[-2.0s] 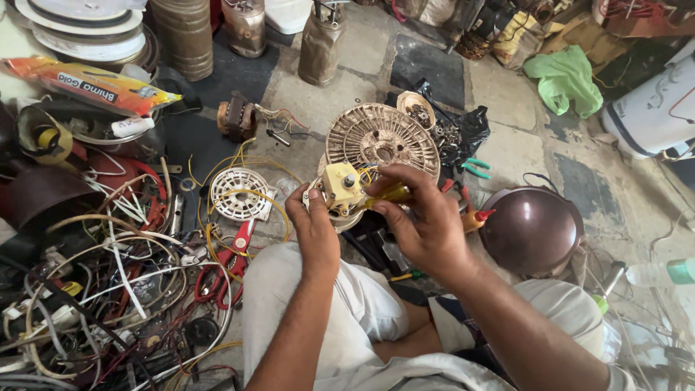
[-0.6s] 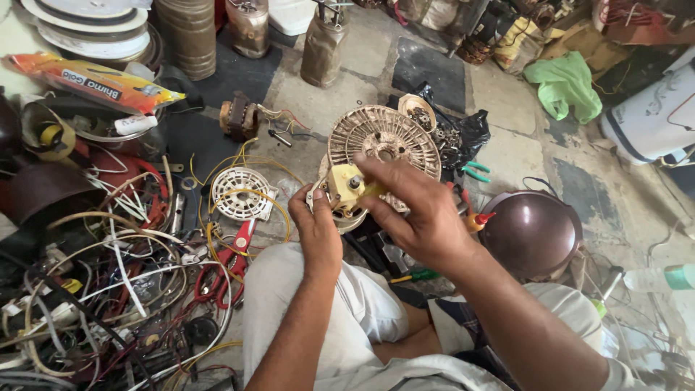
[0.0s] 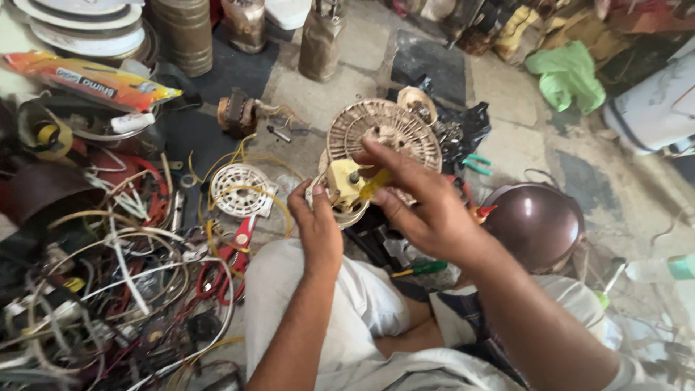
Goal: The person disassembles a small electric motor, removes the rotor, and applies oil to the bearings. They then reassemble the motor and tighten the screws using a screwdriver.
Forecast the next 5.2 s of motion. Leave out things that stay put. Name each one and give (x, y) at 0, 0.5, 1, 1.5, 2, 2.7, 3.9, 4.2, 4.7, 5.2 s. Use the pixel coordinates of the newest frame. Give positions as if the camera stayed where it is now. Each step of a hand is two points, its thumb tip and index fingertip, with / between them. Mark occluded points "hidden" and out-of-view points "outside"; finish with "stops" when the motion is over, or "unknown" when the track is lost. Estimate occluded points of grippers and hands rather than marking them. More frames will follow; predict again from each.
small electric motor with cream gearbox: (344, 191) (347, 189) (333, 198) (342, 203) (379, 214) (385, 226) (380, 220) stops
small yellow-handled screwdriver: (371, 187) (385, 191) (473, 196) hidden hidden (390, 174) (408, 185) (403, 186) (412, 182) (405, 186)
left hand: (318, 189)/(313, 182) (319, 189)/(314, 182) (307, 200)/(312, 186) (313, 194)/(321, 185) (362, 199)/(356, 188) (369, 205)/(368, 196) (359, 202)/(359, 193) stops
right hand: (380, 197)/(372, 143) (376, 202)/(373, 161) (493, 181)/(492, 159) (410, 211)/(410, 203) (408, 190)/(406, 190) (382, 213)/(380, 204) (424, 172)/(425, 162) (414, 174)/(416, 161) (408, 191)/(409, 140) (401, 197)/(402, 153)

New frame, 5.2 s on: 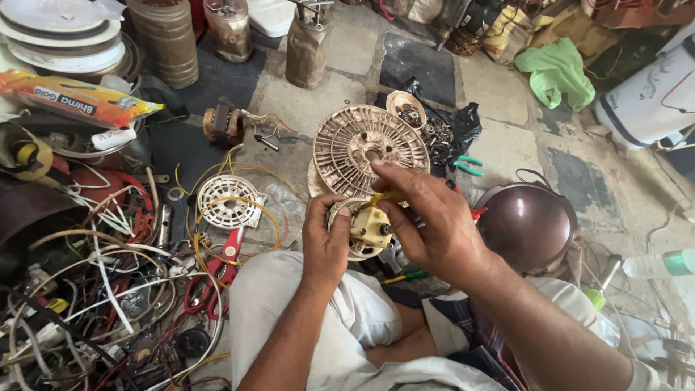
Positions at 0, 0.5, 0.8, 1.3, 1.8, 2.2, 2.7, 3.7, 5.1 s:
small electric motor with cream gearbox: (365, 228) (366, 229) (366, 228) (364, 227) (363, 230) (365, 227) (364, 229) (323, 211) (331, 218)
left hand: (343, 211)/(343, 201) (344, 212)/(343, 202) (344, 211)/(343, 201) (341, 209)/(339, 200) (341, 210)/(341, 200) (341, 210)/(341, 199) (344, 211)/(343, 201) (286, 199)/(313, 188) (274, 198)/(312, 182)
right hand: (381, 208)/(377, 165) (383, 211)/(380, 162) (386, 202)/(385, 152) (378, 202)/(368, 162) (377, 202)/(368, 160) (380, 207)/(371, 166) (369, 208)/(373, 179) (386, 241)/(377, 241) (384, 235)/(378, 245)

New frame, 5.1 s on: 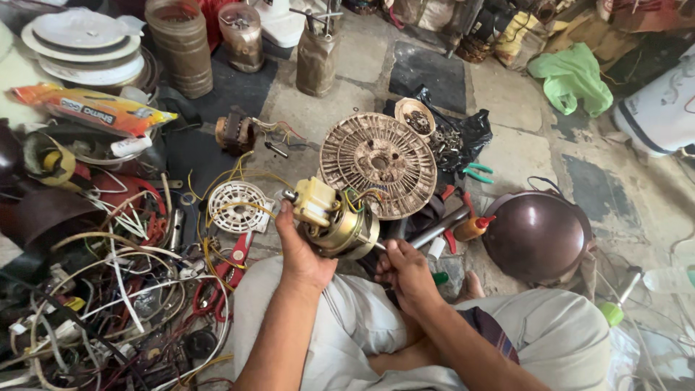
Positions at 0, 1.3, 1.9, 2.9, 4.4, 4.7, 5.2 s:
small electric motor with cream gearbox: (338, 223) (326, 216) (359, 193) (400, 149) (413, 153) stops
large green-handled screwdriver with yellow shaft: (438, 279) (438, 279) (438, 279) (428, 282) (488, 113) stops
left hand: (281, 203)/(319, 187) (267, 203)/(310, 185) (308, 178)/(334, 160) (394, 136)/(389, 131) (418, 145)/(405, 135) stops
right hand: (390, 240)/(385, 251) (405, 240)/(395, 265) (417, 226)/(409, 265) (438, 290)/(430, 275) (487, 123)/(512, 89) (490, 123)/(510, 82) (484, 122)/(508, 91)

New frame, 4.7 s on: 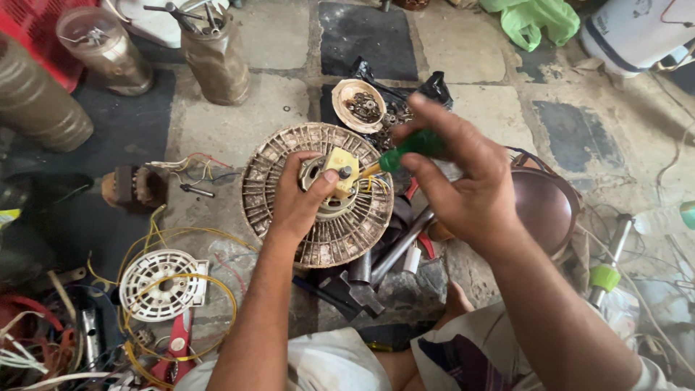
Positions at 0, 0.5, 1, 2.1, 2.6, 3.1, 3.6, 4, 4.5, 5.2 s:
small electric motor with cream gearbox: (335, 181) (332, 183) (332, 183) (330, 180) (307, 173) (262, 181) (253, 182) (299, 186) (313, 204) (322, 202)
large green-handled screwdriver with yellow shaft: (393, 159) (388, 161) (380, 161) (375, 160) (464, 165) (374, 272) (380, 284) (383, 286) (435, 255) (369, 247)
left hand: (332, 176)/(319, 156) (331, 177)/(318, 158) (333, 177)/(318, 157) (329, 175)/(315, 156) (281, 157)/(291, 146) (169, 179)/(230, 138) (169, 182)/(229, 143) (210, 173)/(271, 142) (262, 183)/(306, 169) (277, 184)/(305, 170)
right hand: (403, 160)/(414, 102) (394, 160)/(415, 114) (395, 172)/(412, 95) (393, 165)/(403, 95) (497, 151)/(539, 119) (365, 211)/(359, 206) (371, 194)/(366, 230) (397, 214)/(385, 233) (488, 220)/(485, 205) (456, 155)/(493, 59)

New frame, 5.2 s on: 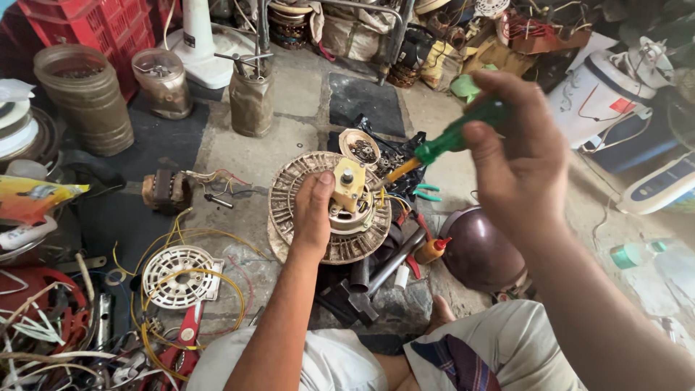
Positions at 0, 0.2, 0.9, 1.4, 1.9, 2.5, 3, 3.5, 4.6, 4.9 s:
small electric motor with cream gearbox: (350, 199) (350, 198) (356, 203) (357, 204) (342, 196) (329, 195) (329, 194) (343, 198) (346, 202) (348, 204)
large green-handled screwdriver with yellow shaft: (428, 152) (412, 158) (402, 166) (401, 169) (455, 121) (412, 290) (405, 279) (400, 302) (391, 297) (393, 293)
left hand: (325, 177)/(336, 178) (326, 177)/(336, 177) (341, 185)/(340, 182) (342, 188)/(344, 181) (308, 174)/(332, 172) (271, 170)/(317, 156) (270, 174)/(319, 157) (286, 174)/(333, 164) (288, 177)/(331, 165) (291, 180)/(338, 170)
right hand: (463, 124)/(479, 83) (437, 131)/(447, 94) (403, 157)/(388, 125) (409, 158)/(409, 127) (514, 114)/(521, 43) (402, 227)/(394, 257) (404, 226)/(392, 240) (408, 225)/(390, 252) (396, 243)/(398, 235) (401, 235)/(393, 237)

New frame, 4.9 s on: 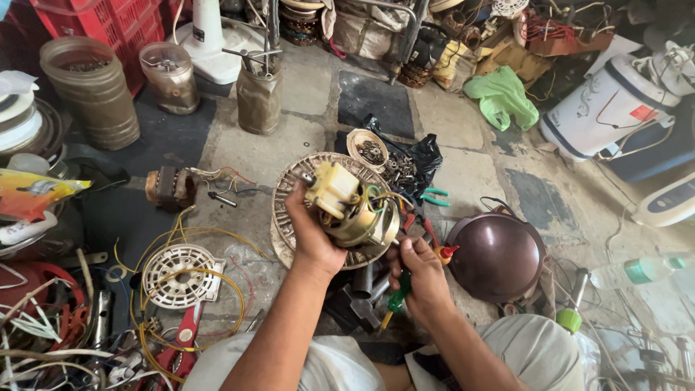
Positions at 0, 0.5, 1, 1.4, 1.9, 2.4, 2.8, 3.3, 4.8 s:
small electric motor with cream gearbox: (353, 207) (359, 208) (366, 205) (364, 208) (371, 214) (371, 215) (373, 216) (377, 220) (334, 201)
large green-handled screwdriver with yellow shaft: (396, 300) (393, 309) (407, 304) (484, 275) (461, 241) (456, 244) (457, 246) (465, 253) (421, 279)
left hand: (296, 182)/(344, 173) (303, 178)/(351, 172) (375, 213)/(339, 172) (391, 223)/(344, 173) (399, 229)/(361, 182) (401, 231)/(363, 185) (402, 236)/(368, 190) (402, 236)/(364, 186) (281, 184)/(324, 165)
right hand: (407, 241)/(398, 242) (411, 241)/(401, 260) (421, 281)/(417, 274) (514, 269)/(489, 276) (477, 265)/(470, 228) (481, 275)/(461, 242) (465, 261)/(458, 235) (477, 262)/(466, 254) (417, 244)/(405, 247)

